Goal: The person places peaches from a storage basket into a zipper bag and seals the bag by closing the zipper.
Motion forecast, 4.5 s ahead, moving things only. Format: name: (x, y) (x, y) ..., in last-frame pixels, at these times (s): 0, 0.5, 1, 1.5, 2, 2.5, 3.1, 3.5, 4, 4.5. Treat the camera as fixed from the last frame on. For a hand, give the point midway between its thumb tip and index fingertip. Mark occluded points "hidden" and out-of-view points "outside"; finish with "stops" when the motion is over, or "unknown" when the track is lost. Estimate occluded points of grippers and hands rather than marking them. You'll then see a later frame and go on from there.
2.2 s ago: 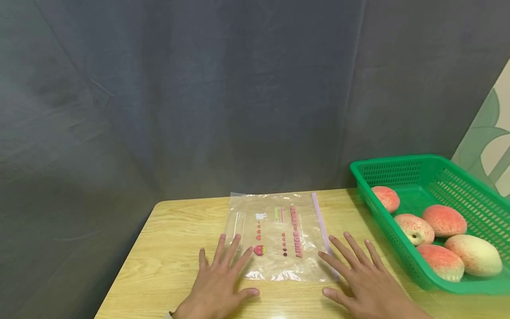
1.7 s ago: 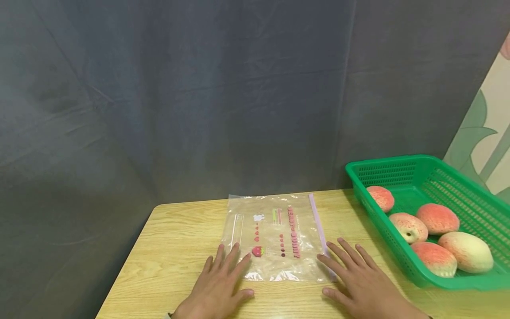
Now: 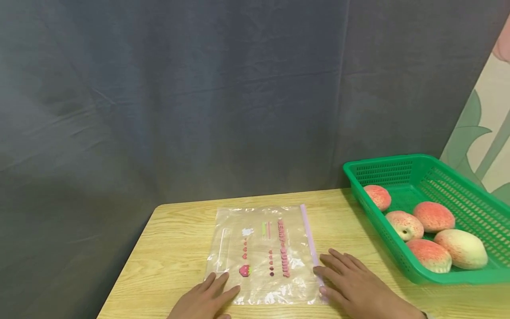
clear zipper bag with pink zipper: (263, 253) (260, 256) (258, 257) (256, 259) (255, 259) (255, 260) (254, 257) (252, 256) (245, 257) (247, 259)
left hand: (245, 303) (239, 304) (282, 263) (307, 247) (311, 241) (309, 242) (308, 248) (303, 250) (300, 245) (297, 238)
right hand: (324, 280) (323, 281) (320, 286) (319, 286) (324, 283) (325, 281) (325, 280) (325, 281) (316, 276) (302, 248)

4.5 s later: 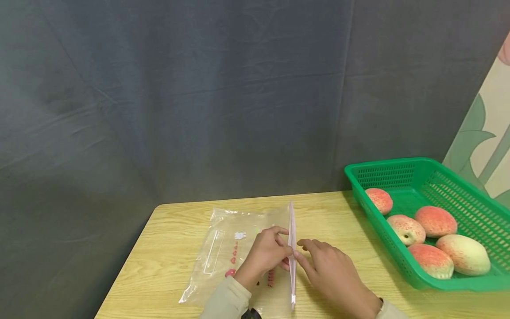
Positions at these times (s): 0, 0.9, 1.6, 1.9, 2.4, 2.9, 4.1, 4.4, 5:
clear zipper bag with pink zipper: (247, 261) (253, 262) (253, 262) (253, 261) (254, 259) (253, 257) (253, 247) stops
left hand: (297, 241) (299, 248) (296, 250) (296, 252) (295, 248) (293, 242) (276, 224) (278, 222) (286, 223)
right hand: (302, 251) (307, 252) (306, 252) (307, 251) (309, 242) stops

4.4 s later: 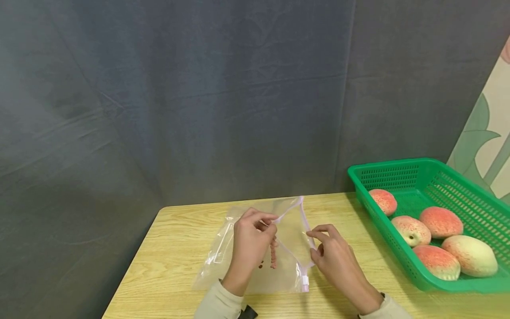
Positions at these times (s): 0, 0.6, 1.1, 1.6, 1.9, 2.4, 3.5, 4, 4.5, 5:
clear zipper bag with pink zipper: (258, 248) (255, 250) (252, 248) (250, 248) (249, 248) stops
red-pink and cream peach: (437, 263) (437, 263) (437, 263) (437, 263) (437, 263) hidden (433, 250) (432, 240) (428, 232) (426, 231)
right hand: (316, 242) (315, 243) (349, 235) (414, 234) (426, 246) unknown

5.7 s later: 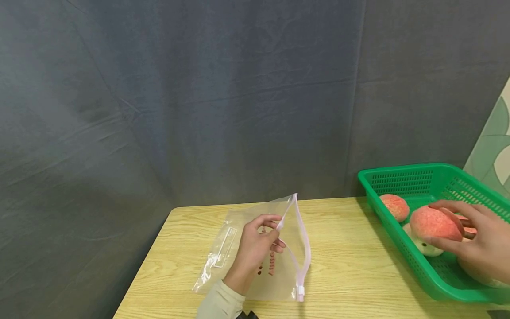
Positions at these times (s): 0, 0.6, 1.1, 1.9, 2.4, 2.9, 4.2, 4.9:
red-pink and cream peach: (436, 227) (426, 225) (405, 227) (372, 230) (360, 227) (352, 229) (326, 238) (314, 242)
right hand: (433, 223) (426, 221) (408, 226) (373, 227) (360, 223) (352, 224) (327, 234) (314, 239)

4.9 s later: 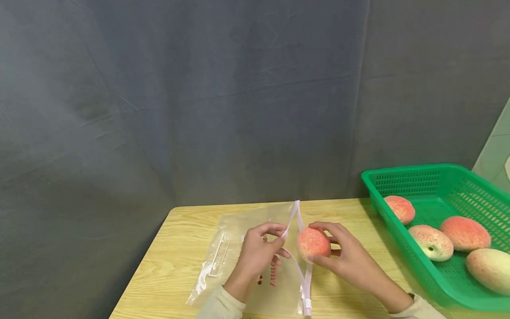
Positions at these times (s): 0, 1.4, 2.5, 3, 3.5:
clear zipper bag with pink zipper: (253, 261) (260, 264) (259, 269) stops
red-pink and cream peach: (314, 245) (307, 269) (298, 270) stops
left hand: (294, 233) (298, 238) (306, 248) (305, 248) (302, 245)
right hand: (315, 242) (309, 268) (307, 265) (342, 237) (430, 230)

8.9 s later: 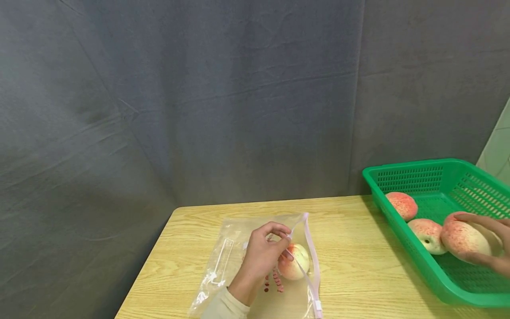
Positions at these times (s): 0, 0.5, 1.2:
pale yellow peach with red speckles: hidden (467, 230) (419, 228)

